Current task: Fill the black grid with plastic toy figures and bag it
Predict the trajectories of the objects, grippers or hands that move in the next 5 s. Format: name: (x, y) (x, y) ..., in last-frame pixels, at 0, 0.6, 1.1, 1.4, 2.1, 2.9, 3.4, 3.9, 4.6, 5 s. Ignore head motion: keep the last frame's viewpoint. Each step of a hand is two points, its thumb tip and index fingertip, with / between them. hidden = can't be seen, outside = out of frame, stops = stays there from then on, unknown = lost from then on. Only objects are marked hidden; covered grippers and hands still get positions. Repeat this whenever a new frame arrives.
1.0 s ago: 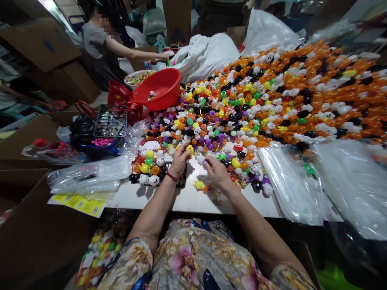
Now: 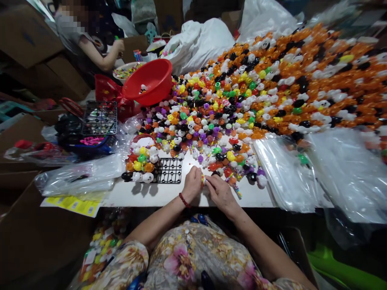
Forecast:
white-headed toy pen: (206, 180) (214, 174) hidden hidden hidden hidden hidden hidden hidden hidden
white toy figure: hidden hidden hidden (182, 146) (200, 163) hidden hidden hidden hidden hidden
white-headed toy pen: hidden hidden hidden (195, 151) (209, 165) hidden hidden hidden hidden hidden
yellow toy figure: hidden hidden hidden hidden hidden hidden hidden (197, 162) (203, 172) (205, 171)
white-headed toy pen: hidden hidden hidden hidden hidden hidden (192, 154) (205, 165) (206, 175) (208, 174)
left hand: (199, 168)/(198, 176) (199, 161)/(200, 170) (182, 142)/(181, 139) (183, 145)/(179, 145) (200, 159)/(199, 163) (187, 162)/(190, 159) (178, 147)/(177, 145) (199, 153)/(196, 159) (203, 162)/(199, 172) (202, 159)/(201, 168)
right hand: (206, 180)/(200, 178) (216, 173)/(214, 174) (191, 153)/(191, 152) (196, 151)/(197, 151) (209, 166)/(212, 166) (209, 158)/(202, 151) (191, 155)/(186, 149) (205, 168)/(202, 163) (205, 174)/(202, 173) (207, 172)/(209, 176)

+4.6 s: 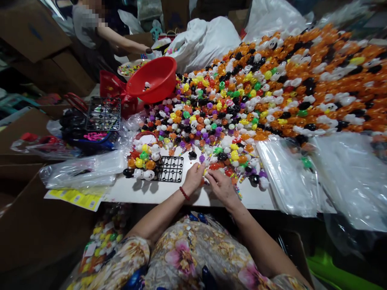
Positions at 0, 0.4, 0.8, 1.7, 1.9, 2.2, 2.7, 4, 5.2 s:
black toy figure: (192, 155) (192, 155) (192, 150) (188, 163) (193, 164) (193, 165) (195, 167) (201, 167) hidden
orange-headed toy pen: hidden hidden hidden (201, 160) (205, 164) (205, 166) (205, 171) (210, 168) hidden
left hand: (205, 161)/(200, 172) (204, 158)/(202, 167) (193, 159)/(197, 156) (184, 149)/(189, 161) (189, 151)/(194, 163) (190, 151)/(192, 162) (191, 153)/(194, 164) (198, 155)/(199, 165) (197, 127)/(195, 121)
right hand: (206, 174)/(203, 173) (208, 171)/(211, 175) (223, 152)/(220, 149) (200, 162)/(204, 162) (203, 164)/(207, 165) (203, 168)/(207, 170) (202, 173)/(204, 172) (213, 169)/(210, 169) (189, 148)/(187, 149)

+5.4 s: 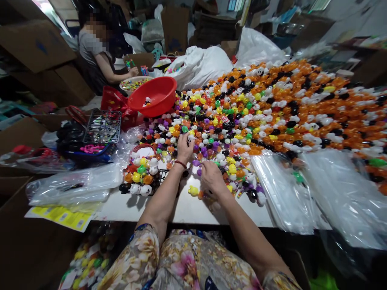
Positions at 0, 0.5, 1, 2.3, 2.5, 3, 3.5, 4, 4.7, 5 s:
white ghost toy figure: (190, 139) (198, 177) (200, 179) (202, 186) (203, 187) (218, 172) hidden hidden hidden hidden
purple-headed toy pen: (200, 172) (207, 176) (209, 182) (209, 185) (208, 188) (226, 176) hidden hidden hidden hidden
black-headed toy pen: hidden hidden hidden (187, 177) (187, 177) (187, 176) (187, 175) (211, 178) (228, 194) (227, 196)
left hand: (194, 141)/(192, 136) (198, 174)/(200, 173) (200, 176)/(201, 178) (204, 176)/(203, 185) (202, 174)/(202, 185) (194, 172)/(194, 180) (187, 179)/(187, 178) (200, 158)/(203, 153) (197, 154)/(197, 151) (196, 138)/(193, 137)
right hand: (201, 166)/(197, 166) (212, 177)/(209, 175) (212, 183)/(208, 181) (211, 187)/(209, 186) (208, 188)/(207, 188) (230, 178)/(227, 176) (213, 171)/(207, 162) (210, 183)/(208, 170) (225, 198)/(223, 183) (224, 200)/(221, 187)

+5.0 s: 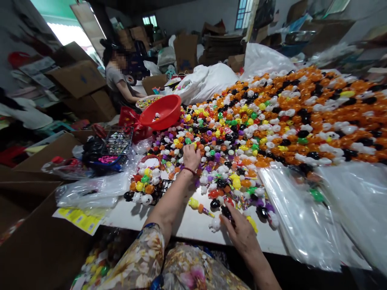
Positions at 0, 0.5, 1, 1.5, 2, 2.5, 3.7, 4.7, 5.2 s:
black-headed toy pen: (226, 211) (226, 208) (215, 203) (214, 207) (210, 204) (210, 202) hidden hidden hidden
yellow toy figure: (194, 146) (196, 152) (207, 199) (209, 205) (208, 203) (209, 203) hidden hidden hidden
white toy figure: hidden hidden hidden hidden hidden hidden (182, 191) (182, 198) (185, 201)
purple-headed toy pen: hidden hidden hidden hidden hidden hidden (204, 160) (191, 196) (191, 202)
left hand: (198, 150)/(196, 148) (199, 149)/(199, 150) (208, 188)/(205, 198) (209, 193)/(207, 203) (208, 190)/(207, 200) (209, 191)/(210, 197) (187, 191)/(185, 188) (180, 192)/(182, 196) (185, 193)/(183, 200)
right hand: (224, 216)/(221, 201) (226, 212)/(224, 200) (221, 210)/(215, 197) (218, 213)/(211, 204) (211, 206)/(207, 198) (211, 204)/(210, 206) (208, 168)/(203, 166) (195, 201)/(190, 194) (193, 205)/(190, 203)

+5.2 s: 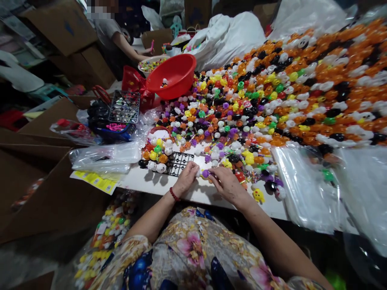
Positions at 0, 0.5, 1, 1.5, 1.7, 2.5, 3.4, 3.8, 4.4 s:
green toy figure: hidden hidden hidden hidden hidden (203, 112) (219, 168) (216, 172) (209, 169)
white-headed toy pen: hidden hidden hidden hidden hidden (213, 164) (224, 171) (219, 175) (214, 172)
left hand: (200, 165)/(197, 171) (206, 160)/(201, 170) (206, 162)/(202, 172) (197, 156)/(195, 165) (196, 154)/(194, 158) (207, 114)/(204, 113) (218, 163)/(214, 170) (215, 163)/(211, 172) (211, 158)/(204, 169)
right hand: (208, 176)/(204, 174) (212, 175)/(210, 174) (211, 176)/(207, 176) (234, 160)/(231, 156) (210, 157)/(205, 151) (216, 168)/(210, 159) (229, 172)/(222, 167) (220, 175)/(218, 177) (216, 176)/(213, 173)

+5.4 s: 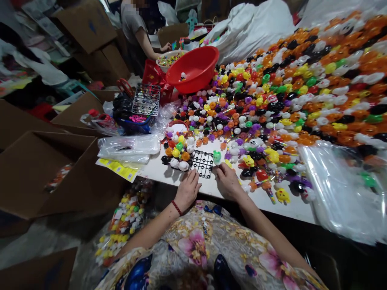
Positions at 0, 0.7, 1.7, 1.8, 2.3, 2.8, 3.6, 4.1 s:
yellow-topped orange toy pen: (229, 165) (229, 165) (229, 165) (229, 165) (229, 168) (220, 164) hidden hidden
green toy figure: (216, 156) (212, 169) (198, 168) stops
left hand: (198, 183)/(200, 174) (192, 188)/(196, 181) (188, 174)/(193, 164) (191, 175)/(194, 163) (198, 173)/(201, 161) (197, 172)/(202, 161) (197, 172)/(200, 161) (197, 173)/(203, 163)
right hand: (216, 168)/(215, 170) (205, 172)/(206, 174) (199, 175)/(195, 175) (198, 175)/(194, 175) (233, 176)/(231, 175) (227, 167)/(223, 167) (194, 159)/(190, 161) (239, 169)/(239, 168)

